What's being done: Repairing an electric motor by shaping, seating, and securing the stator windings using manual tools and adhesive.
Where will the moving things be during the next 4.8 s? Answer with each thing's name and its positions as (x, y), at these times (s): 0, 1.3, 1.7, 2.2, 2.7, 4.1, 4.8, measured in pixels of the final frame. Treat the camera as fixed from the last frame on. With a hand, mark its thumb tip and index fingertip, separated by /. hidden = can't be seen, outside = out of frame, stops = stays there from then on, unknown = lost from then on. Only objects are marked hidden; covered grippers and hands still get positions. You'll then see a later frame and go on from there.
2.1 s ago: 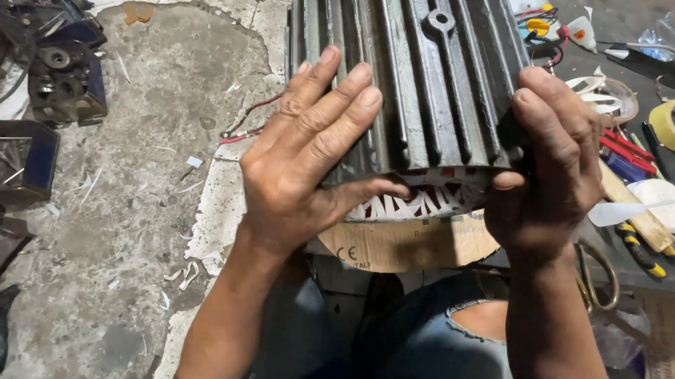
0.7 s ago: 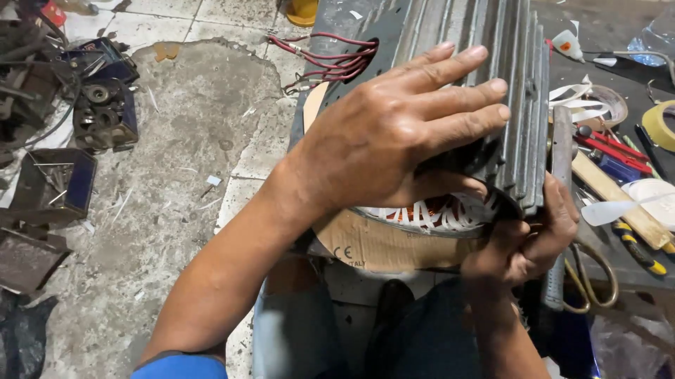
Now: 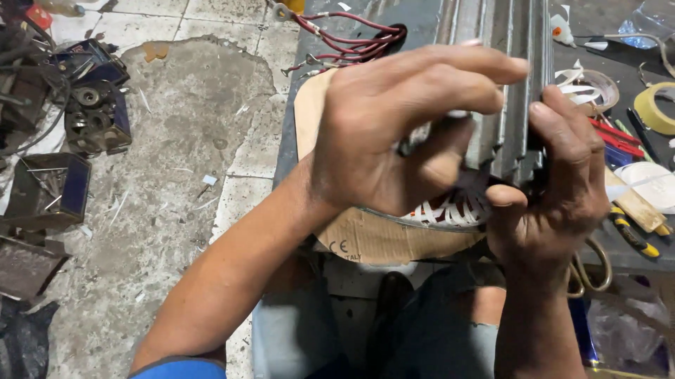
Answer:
finned grey motor stator housing: (464, 111) (440, 99) (415, 104) (404, 116) (437, 120) (414, 124) (388, 154)
left hand: (459, 120)/(493, 106) outside (319, 3)/(318, 33) (377, 239)/(346, 163) (402, 161)/(405, 101) (324, 28)/(340, 35) (421, 290)/(356, 215)
right hand: (489, 195)/(526, 113) (530, 192)/(555, 119) (529, 171)/(524, 99) (523, 185)/(520, 109) (538, 196)/(524, 168) (492, 205)/(523, 124) (517, 203)/(502, 110)

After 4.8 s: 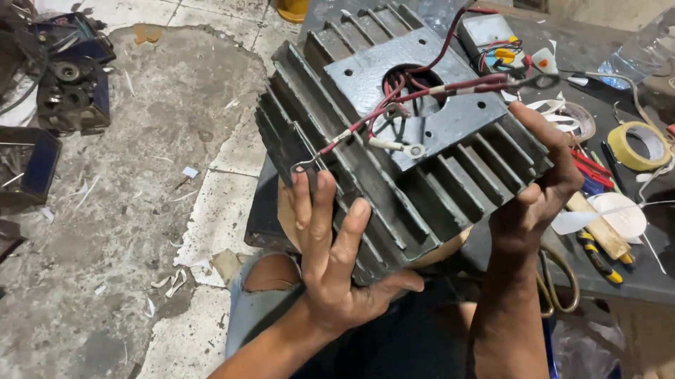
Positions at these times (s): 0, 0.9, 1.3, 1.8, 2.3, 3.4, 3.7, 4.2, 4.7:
finned grey motor stator housing: (401, 142) (418, 115) (439, 104) (430, 105) (414, 107) (409, 127) (412, 127) (431, 138) (422, 133)
left hand: (423, 278)/(365, 199) (449, 215)/(479, 137) (450, 215)/(483, 154) outside outside/(388, 24) (358, 224)/(350, 144) (361, 209)/(352, 134) (387, 176)/(401, 140) (367, 172)/(382, 130)
right hand: (526, 197)/(513, 108) (513, 261)/(519, 194) (519, 236)/(502, 209) (564, 225)/(544, 157) (507, 205)/(529, 137) (477, 241)/(472, 219) (474, 234)/(507, 217) (485, 228)/(467, 232) (472, 237)/(467, 212)

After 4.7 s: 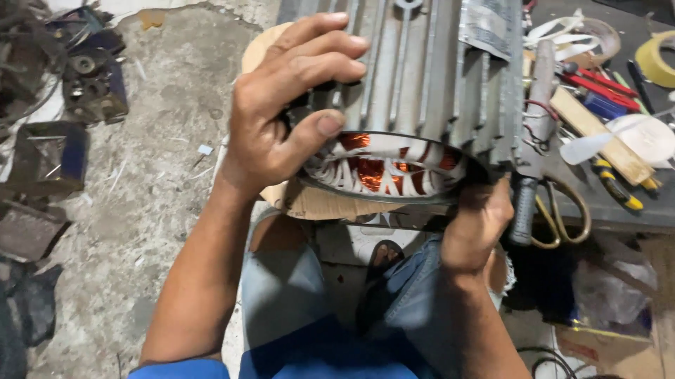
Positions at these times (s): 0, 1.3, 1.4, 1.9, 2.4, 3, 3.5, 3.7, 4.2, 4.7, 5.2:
flat dark metal bar: (538, 111) (599, 108) (638, 135) (395, 277) (297, 278) (273, 221) (256, 179) (254, 177) (249, 181) (245, 183) (256, 176)
yellow-faced mallet: (526, 195) (526, 195) (526, 195) (526, 195) (542, 157) (668, 132) (403, 242) (382, 219) (395, 222) (402, 234) (453, 270)
left hand: (347, 122)/(360, 78) (345, 166)/(277, 129) (344, 166)/(275, 129) (422, 327)/(435, 306) (319, 300)/(334, 283) (297, 241)/(306, 218) (283, 205)/(300, 187) (284, 203)/(301, 187) (284, 208)/(304, 192) (285, 208)/(304, 191) (291, 209)/(310, 192)
right hand: (474, 191)/(469, 166) (609, 187)/(609, 173) (637, 228)/(611, 216) (451, 369)/(439, 342) (529, 187)/(554, 160) (581, 204)/(639, 172) (401, 290)/(417, 260) (392, 258)/(404, 232) (396, 270)/(414, 238) (404, 282)/(409, 258) (434, 307)/(443, 276)

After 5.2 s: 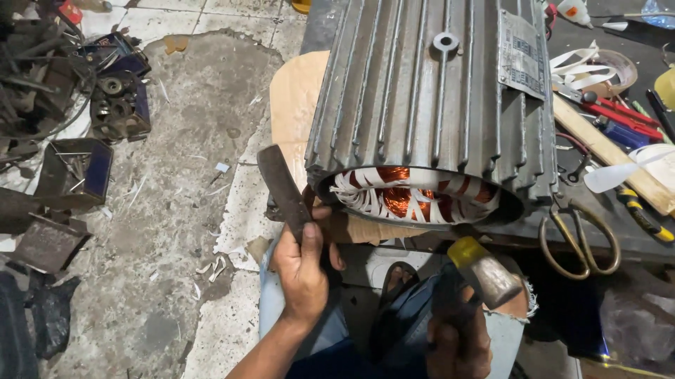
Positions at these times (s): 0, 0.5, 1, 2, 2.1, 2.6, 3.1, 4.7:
flat dark metal bar: (287, 197) (291, 204) (412, 274) (401, 239) (410, 238) (412, 250) (415, 290) outside
yellow-faced mallet: (475, 290) (483, 294) (484, 303) (548, 312) (549, 316) (548, 324) (583, 299) (514, 218)
left hand: (311, 228)/(329, 212) (314, 232)/(330, 217) (389, 285)/(385, 271) (395, 271)/(386, 231) (399, 280)/(401, 262) (384, 278)/(375, 277) (386, 304)/(381, 290) (306, 122)/(304, 112)
right hand: (451, 329)/(460, 297) (456, 327)/(450, 314) (458, 337)/(461, 312) (505, 336)/(499, 317) (491, 344)/(493, 329) (514, 335)/(492, 348) (537, 331)/(523, 328) (581, 226)/(575, 212)

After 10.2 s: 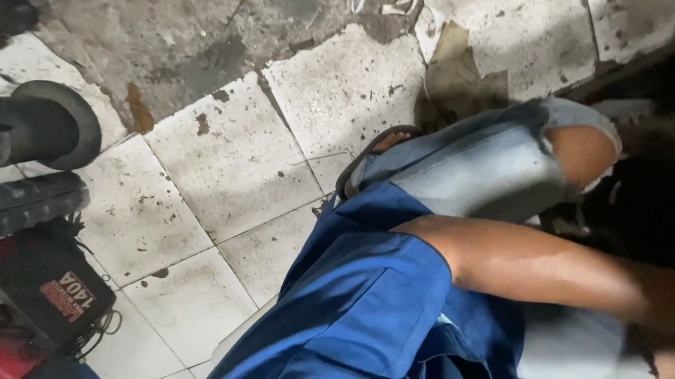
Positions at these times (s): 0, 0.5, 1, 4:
left hand: (651, 322)/outside (665, 261)/outside unknown

